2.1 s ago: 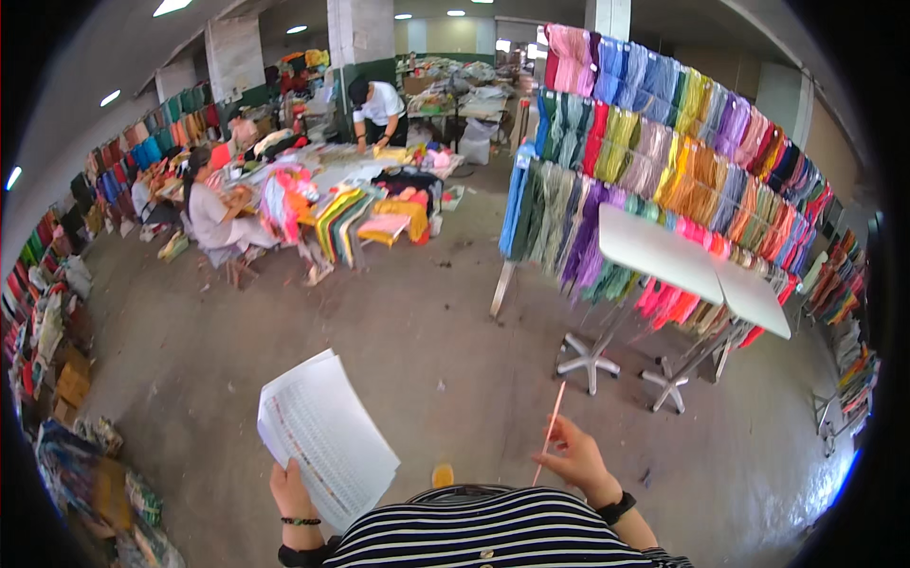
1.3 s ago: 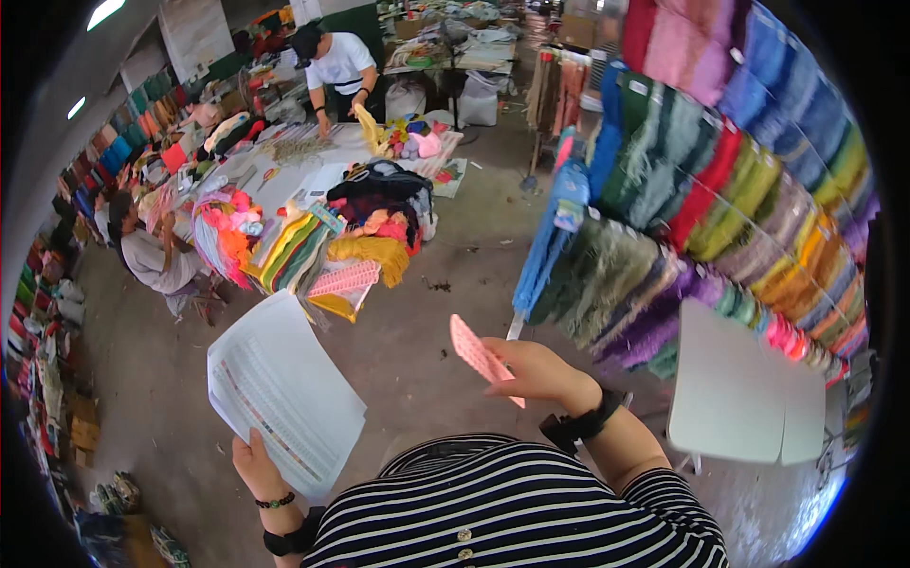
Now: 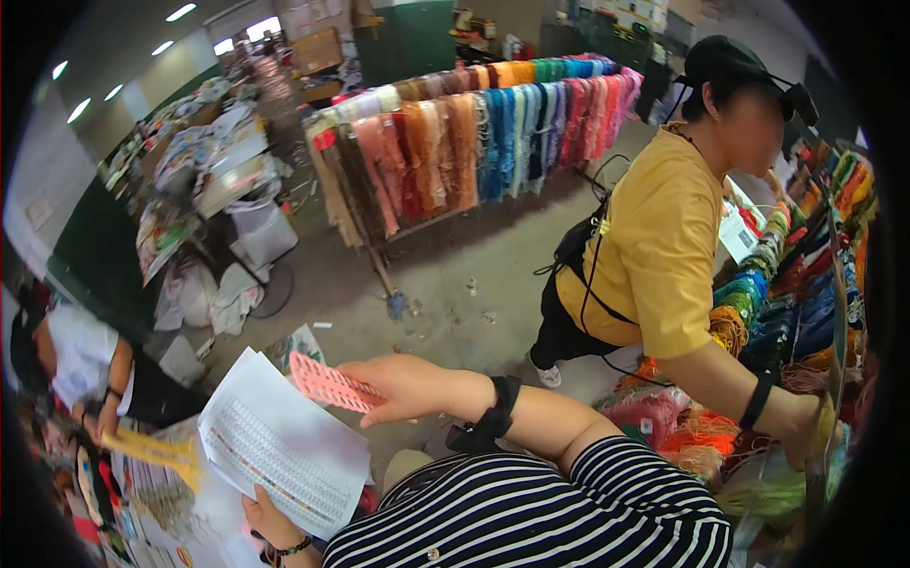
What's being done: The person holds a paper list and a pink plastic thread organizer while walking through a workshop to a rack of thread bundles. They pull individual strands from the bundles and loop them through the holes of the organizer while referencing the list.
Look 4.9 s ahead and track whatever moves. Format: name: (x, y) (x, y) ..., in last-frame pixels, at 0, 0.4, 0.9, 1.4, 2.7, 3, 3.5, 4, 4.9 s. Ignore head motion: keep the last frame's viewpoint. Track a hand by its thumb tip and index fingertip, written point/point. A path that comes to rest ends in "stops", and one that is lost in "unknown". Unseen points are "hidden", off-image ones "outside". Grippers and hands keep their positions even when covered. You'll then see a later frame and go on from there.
white printed paper list: (282, 444) (311, 254) (374, 138) (463, 77) (490, 80) stops
pink plastic thread organizer: (343, 388) (443, 239) (493, 197) (538, 161) (554, 73) (532, 68) (516, 83) stops
cream thread strand: hidden hidden hidden hidden hidden hidden hidden (472, 81) (536, 91)
left hand: (256, 486)/(257, 477) (272, 269)/(278, 265) (341, 129)/(345, 132) (434, 63)/(439, 64) (476, 67)/(475, 69) (481, 75)/(481, 77) (480, 73)/(476, 76) (473, 81)/(469, 82) (501, 97)/(505, 102)
right hand: (371, 424)/(338, 374) (437, 260)/(443, 223) (476, 200)/(497, 181) (526, 162)/(543, 149) (559, 72)/(555, 64) (540, 65)/(529, 53) (523, 82)/(507, 73) (526, 85)/(511, 73) (565, 80)/(564, 80)

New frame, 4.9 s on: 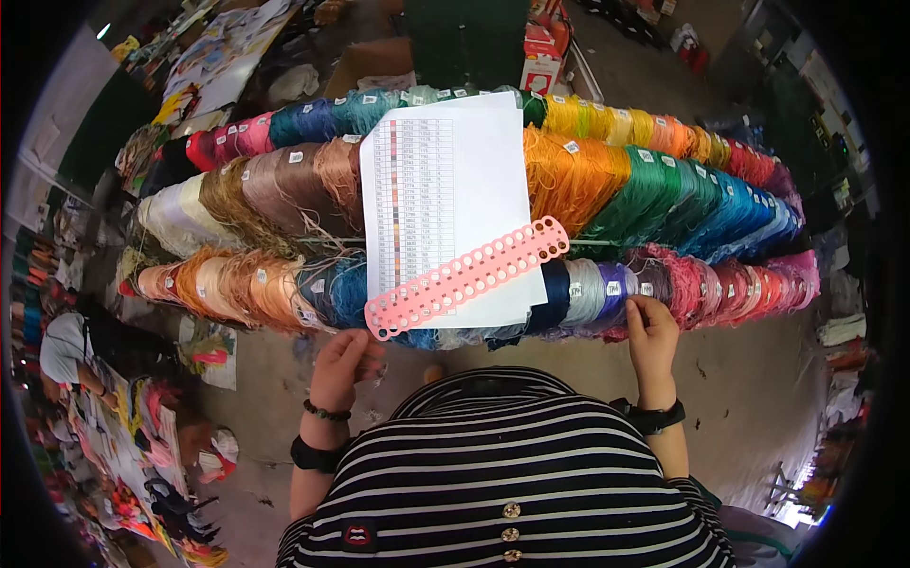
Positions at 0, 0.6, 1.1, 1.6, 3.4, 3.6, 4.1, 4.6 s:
cream thread strand: (491, 334) (489, 334) (504, 332) (495, 330) (363, 314) (350, 332) (372, 312) (376, 309)
left hand: (362, 333)/(372, 340) (365, 321)/(373, 335) (365, 320)/(374, 334) (333, 313)/(349, 324) (363, 317)/(365, 327) (364, 318)/(365, 325) (367, 321)/(366, 321) (358, 325)/(355, 310)
right hand: (634, 305)/(636, 299) (623, 319)/(626, 313) (637, 324)/(638, 318) (634, 316)/(637, 310) unknown

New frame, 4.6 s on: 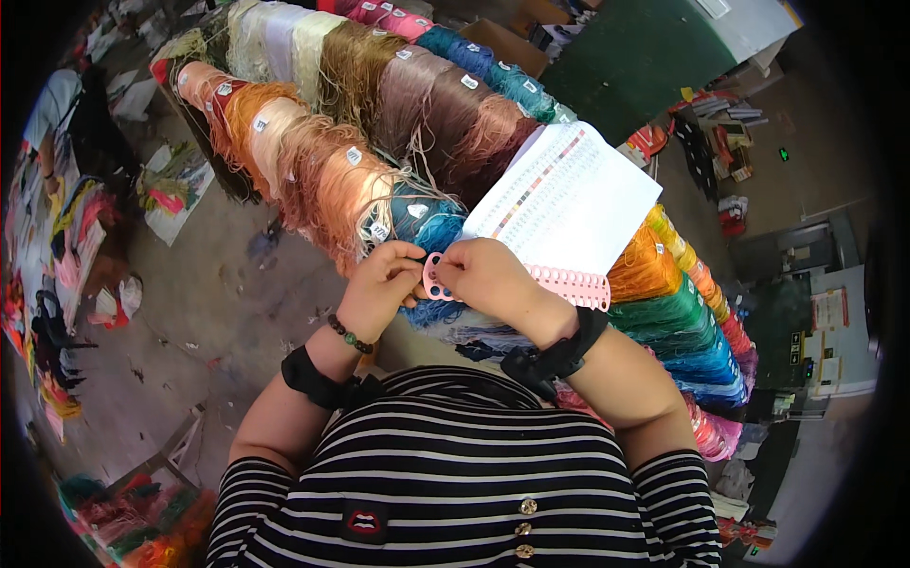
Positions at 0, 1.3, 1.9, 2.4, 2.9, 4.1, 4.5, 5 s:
cream thread strand: (428, 264) (410, 258) (297, 245) (377, 274) (377, 274) hidden hidden hidden
left hand: (418, 271)/(420, 255) (411, 263)/(418, 240) (180, 220)/(197, 198) (355, 267)/(366, 273) (349, 249)/(358, 256) (344, 203)/(344, 200) (329, 207)/(328, 202) (354, 209)/(347, 207)
right hand: (438, 268)/(449, 277) (444, 267)/(441, 263) (442, 263)/(440, 252) (478, 285)/(476, 260) (526, 308)/(538, 275) (442, 251)/(442, 232) (416, 237)/(417, 219) (420, 248)/(421, 232)

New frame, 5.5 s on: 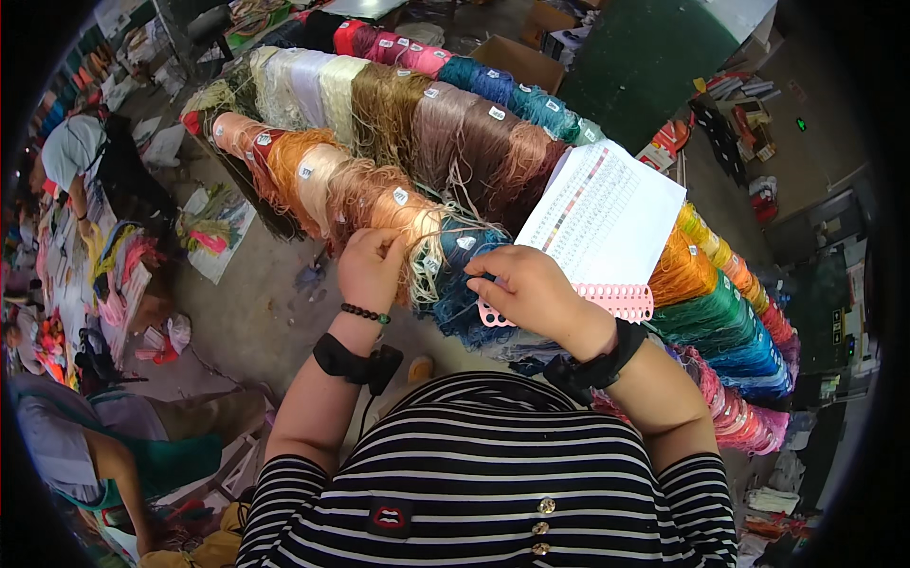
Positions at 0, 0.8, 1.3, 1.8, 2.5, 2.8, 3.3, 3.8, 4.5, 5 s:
cream thread strand: (401, 234) (393, 274) (615, 229) (709, 311) (564, 366) (652, 179) (635, 135) (711, 261) (487, 310) (483, 313)
left hand: (400, 239)/(394, 237) (384, 281)/(385, 271) (425, 294)/(431, 305) (457, 317)/(462, 299) (547, 431)/(576, 399) (415, 370)/(426, 372) (377, 324)/(386, 328) (473, 355)/(478, 359) (476, 314)/(463, 296) (482, 315)/(471, 288)
right hand: (476, 286)/(476, 272) (414, 272)/(415, 261) unknown

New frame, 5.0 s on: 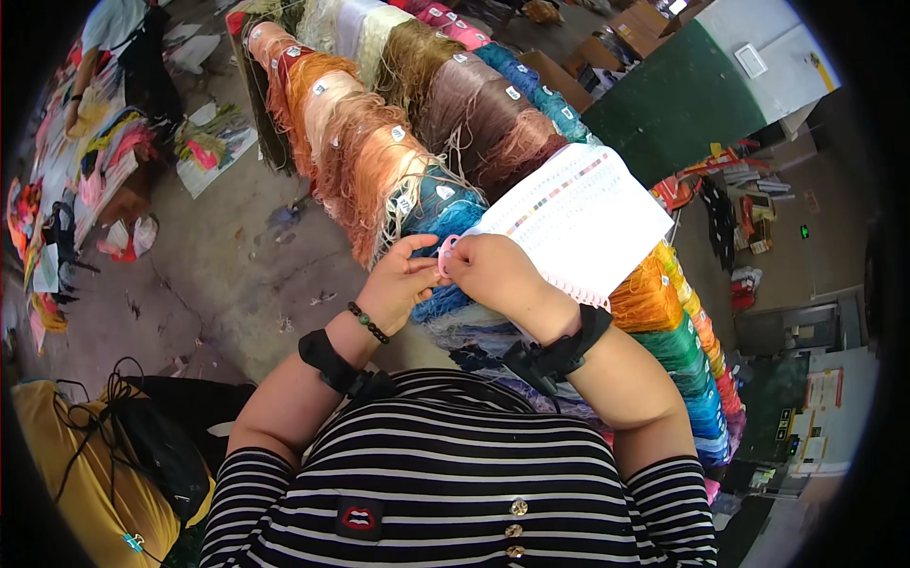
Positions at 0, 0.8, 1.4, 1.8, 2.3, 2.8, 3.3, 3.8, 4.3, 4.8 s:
cream thread strand: (439, 264) (464, 273) (472, 274) (505, 275) (479, 275) (311, 260) (430, 270) hidden hidden hidden
left hand: (438, 270)/(434, 244) (445, 277)/(446, 243) (344, 267)/(344, 222) (249, 220)/(289, 215) (195, 212)/(233, 213) (217, 250)/(237, 258) (306, 211)/(309, 210) (337, 159)/(339, 157) (373, 173)/(371, 169) (362, 174)/(362, 175)
right hand: (450, 260)/(459, 269) (456, 253)/(453, 252) (448, 253)/(451, 248) (449, 254)/(452, 248) (447, 254)/(452, 246) (444, 257)/(448, 251) (466, 270)/(463, 261) (468, 244)/(465, 237) (427, 210)/(429, 211) (419, 207)/(421, 208)

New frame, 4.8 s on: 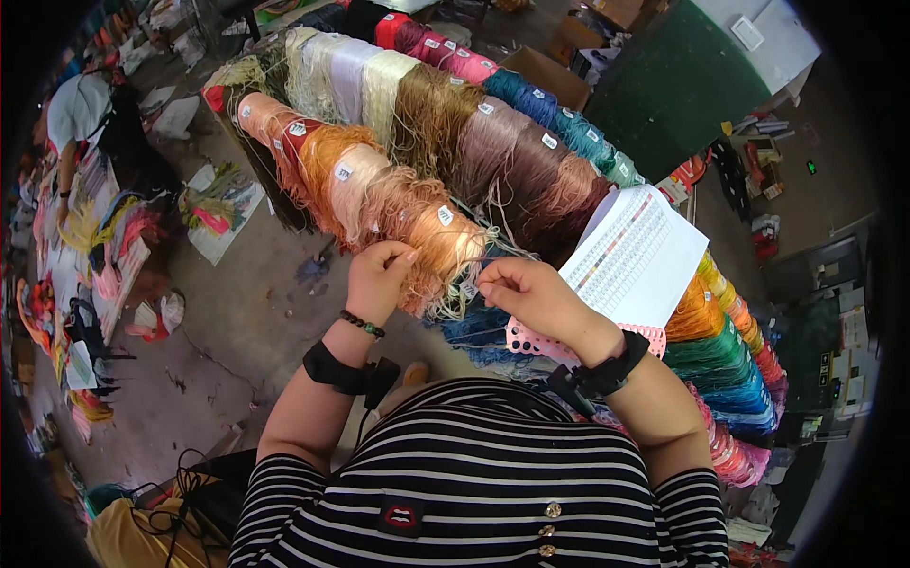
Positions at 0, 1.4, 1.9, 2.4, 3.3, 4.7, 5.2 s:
peach thread strand: (412, 256) (404, 237) (415, 228) (402, 227) (358, 244) outside (790, 429)
left hand: (411, 256)/(410, 255) (395, 234)/(399, 234) (421, 233)/(414, 227) (382, 231)/(392, 231) (285, 281)/(294, 283) outside/(342, 545) (612, 419)/(610, 413)
right hand: (485, 291)/(484, 289) (461, 270)/(446, 234) (463, 270)/(445, 234) (462, 271)/(447, 234) (443, 258)/(432, 214) outside outside

